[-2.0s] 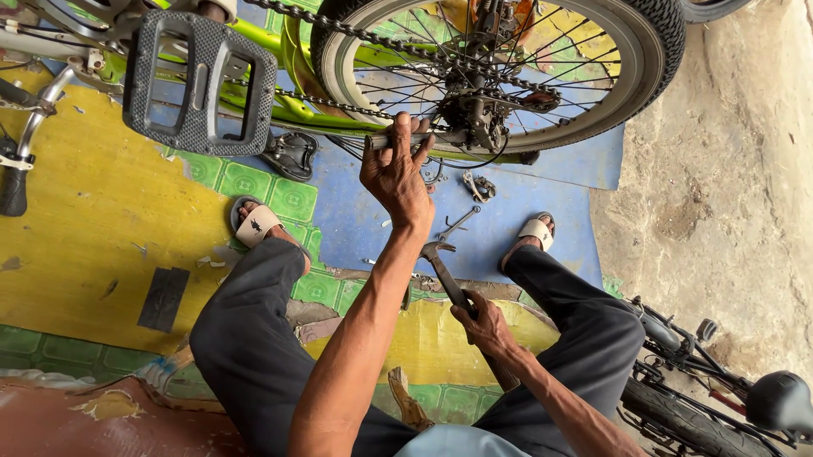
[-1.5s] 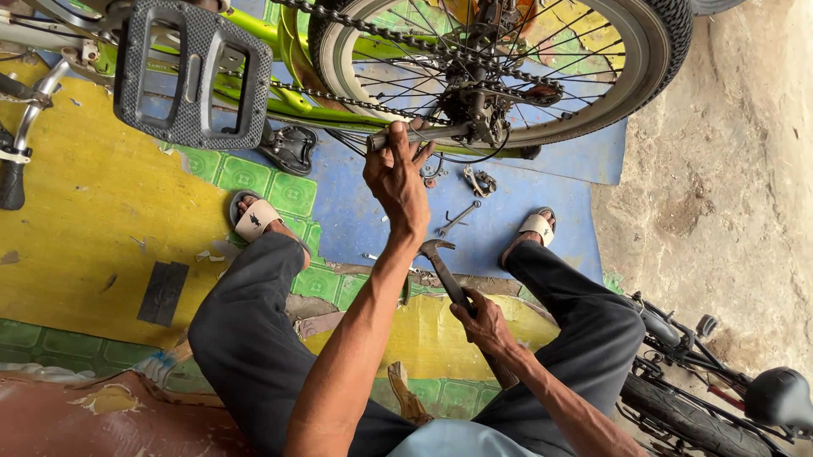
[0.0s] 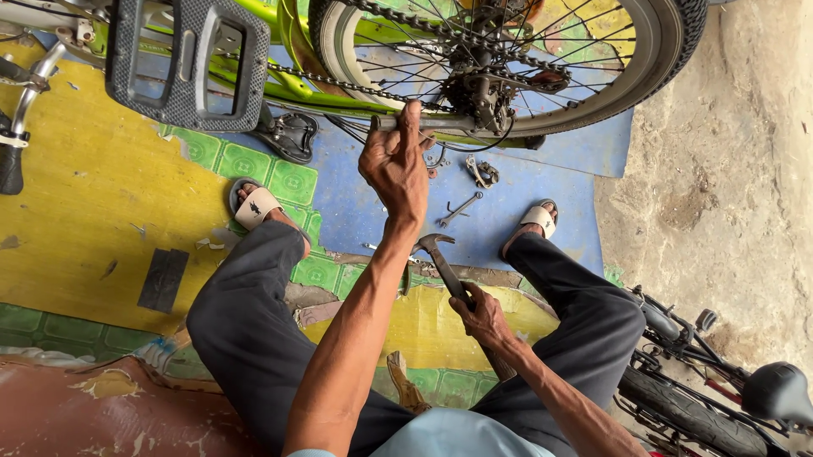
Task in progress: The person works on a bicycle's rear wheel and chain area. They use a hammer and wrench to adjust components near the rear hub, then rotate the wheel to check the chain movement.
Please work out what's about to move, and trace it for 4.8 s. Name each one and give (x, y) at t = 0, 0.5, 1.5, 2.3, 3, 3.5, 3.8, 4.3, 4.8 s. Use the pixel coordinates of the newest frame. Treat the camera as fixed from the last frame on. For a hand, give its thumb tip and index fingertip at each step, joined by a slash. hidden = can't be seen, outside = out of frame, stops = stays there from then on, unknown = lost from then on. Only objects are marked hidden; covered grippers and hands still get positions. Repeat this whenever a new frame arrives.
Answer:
claw hammer: (457, 292) (457, 293) (458, 292) (456, 292) (458, 292) (435, 269) (447, 243) (460, 210) (460, 210)
short metal pipe: (417, 123) (411, 100) (415, 95) (423, 95) (437, 102) (430, 108) (431, 106) (437, 108) (438, 111)
left hand: (414, 113)/(419, 120) (409, 85)/(411, 99) (422, 74)/(415, 91) (424, 90)/(408, 85) (436, 109)/(403, 104) (432, 110)/(409, 106) (430, 112)/(404, 109) (438, 110)/(412, 101) (430, 105)/(412, 110)
right hand: (451, 299)/(461, 286) (451, 299)/(461, 286) (451, 298)/(461, 285) (450, 298)/(459, 286) (453, 296)/(462, 284) (425, 263)/(431, 260) (505, 227)/(507, 205) (631, 27)/outside (667, 17)/(667, 9)

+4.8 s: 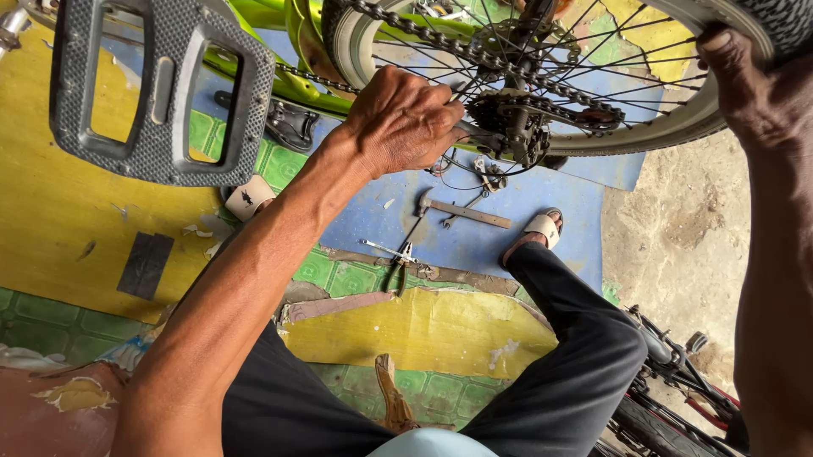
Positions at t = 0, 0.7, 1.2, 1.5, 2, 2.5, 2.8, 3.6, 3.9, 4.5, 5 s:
short metal pipe: (460, 127) (430, 143) (413, 235) (463, 293) (455, 332) (471, 350) (474, 359) (477, 374) (472, 372) (457, 330) (434, 257)
left hand: (451, 120)/(430, 123) (433, 153)/(405, 144) (407, 242)/(400, 236) (454, 297)/(442, 300) (453, 332)/(443, 298) (458, 349)/(443, 340) (458, 356)/(443, 352) (457, 377)/(445, 367) (457, 378)/(445, 368) (453, 339)/(444, 321) (460, 247)/(449, 225)
right hand: (728, 44)/(728, 33) (732, 66)/(732, 50) (662, 219)/(640, 200) (457, 315)/(460, 293) (461, 356)/(470, 349) (478, 383)/(489, 370) (484, 391)/(496, 381) (488, 410)/(497, 393) (481, 406)/(491, 386) (468, 354)/(481, 342) (442, 270)/(446, 268)

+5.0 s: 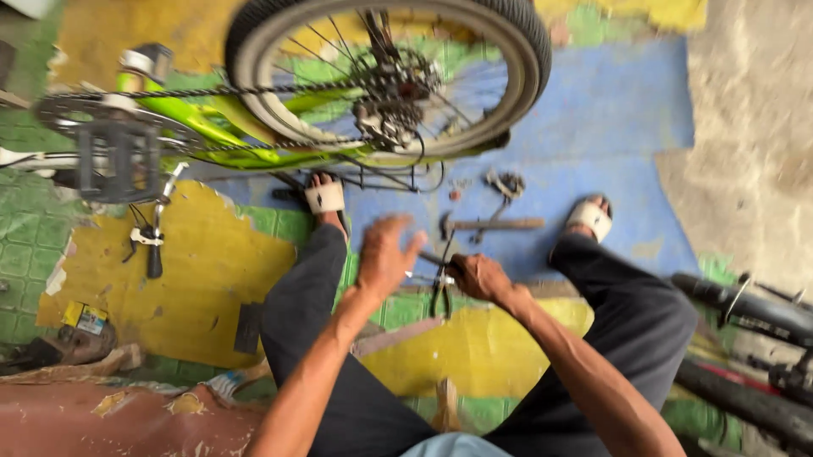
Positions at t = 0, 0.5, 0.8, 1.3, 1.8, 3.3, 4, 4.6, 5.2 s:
short metal pipe: (442, 263) (490, 270) (488, 259) (485, 253) stops
dark steel wrench: (490, 221) (490, 221) (490, 221) (490, 221) (491, 180) (416, 172) (425, 166) (435, 159) (434, 153)
left hand: (422, 235)/(410, 220) (368, 137)/(343, 128) (349, 135)/(335, 138) (334, 144)/(302, 132) (330, 157)/(305, 140) (408, 125)/(352, 93) (414, 124)/(358, 93) (409, 120)/(345, 81) (402, 132)/(342, 93)
right hand: (446, 271)/(454, 269) (492, 271)/(495, 274) (489, 265)/(490, 267) (493, 251)/(493, 230) (474, 221)/(485, 224) (420, 178)/(425, 185) (430, 173)/(438, 183) (452, 169)/(454, 167) (462, 165)/(455, 146)

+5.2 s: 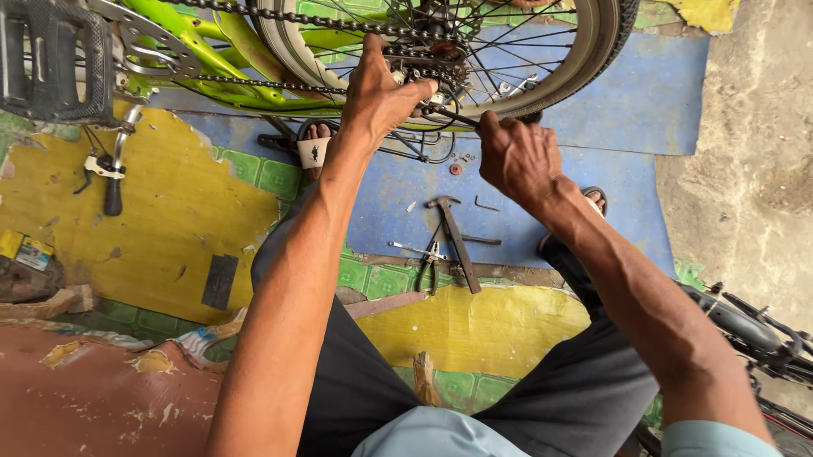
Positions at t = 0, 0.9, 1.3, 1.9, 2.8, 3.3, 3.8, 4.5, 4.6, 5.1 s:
dark steel wrench: (465, 121) (443, 140) (439, 148) (464, 136) (457, 114) (459, 118) (451, 123) (432, 184) (456, 210) (507, 240)
left hand: (435, 91)/(369, 32) (441, 93)/(412, 28) (440, 94)/(422, 14) (445, 94)/(404, 20) (442, 92)/(394, 36) (435, 87)/(402, 33) (440, 90)/(398, 27) (441, 90)/(404, 26) (441, 91)/(406, 29) (448, 98)/(426, 56)
right hand: (493, 138)/(489, 117) (442, 145)/(448, 154) (438, 146)/(438, 138) (483, 152)/(495, 154) (483, 138)/(489, 115) (485, 130)/(487, 126) (474, 134)/(479, 131) (445, 192)/(449, 198) (461, 217)/(467, 222) (457, 246)/(476, 234)

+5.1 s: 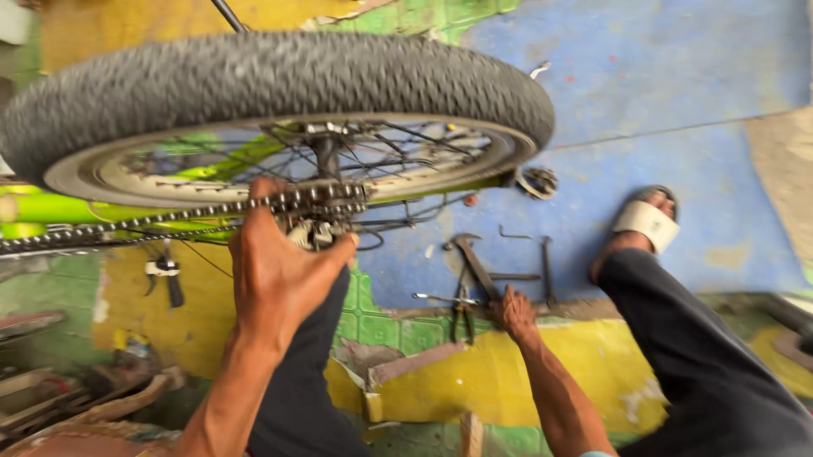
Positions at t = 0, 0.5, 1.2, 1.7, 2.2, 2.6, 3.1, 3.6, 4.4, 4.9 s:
claw hammer: (483, 277) (474, 298) (395, 429) (400, 424) (373, 413) (375, 412) (391, 415) (367, 414) (378, 413) (393, 421)
left hand: (349, 232)/(306, 195) (347, 231)/(303, 185) (354, 201)/(276, 138) (350, 203)/(283, 142) (351, 202)/(288, 141) (350, 200)/(296, 145) (350, 205)/(294, 150) (346, 202)/(301, 163) (341, 197)/(312, 172) (338, 198)/(318, 181)
right hand: (485, 294)/(506, 274) (461, 282)/(466, 290) (402, 328)/(403, 330) (402, 327)/(402, 330) (386, 327)/(389, 331) (388, 325)/(390, 331) (398, 321)/(398, 325) (388, 324)/(392, 332) (389, 324)/(391, 326) (401, 321)/(399, 328)

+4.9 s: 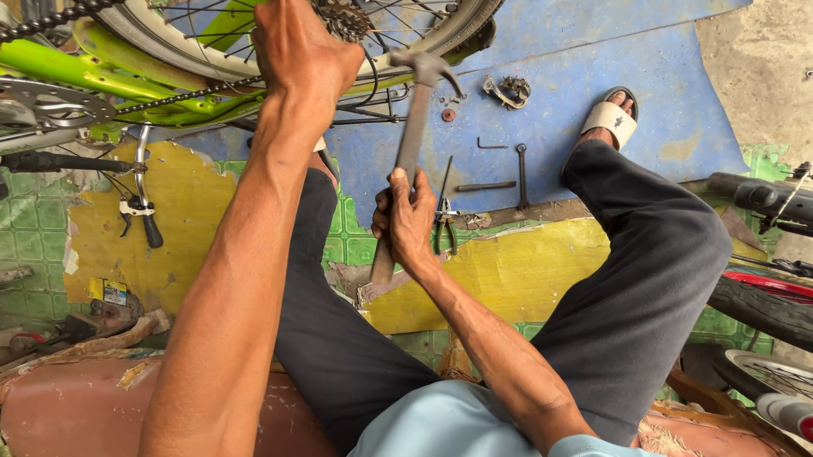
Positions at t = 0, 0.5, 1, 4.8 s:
claw hammer: (406, 159) (388, 165) (403, 164) (463, 218)
left hand: (331, 42)/(311, 18) (333, 43)/(310, 16) (332, 43)/(312, 18) (365, 46)/outside
right hand: (395, 169)/(393, 184) (386, 171)/(385, 184) (393, 175)/(394, 189) (455, 214)/(462, 222)

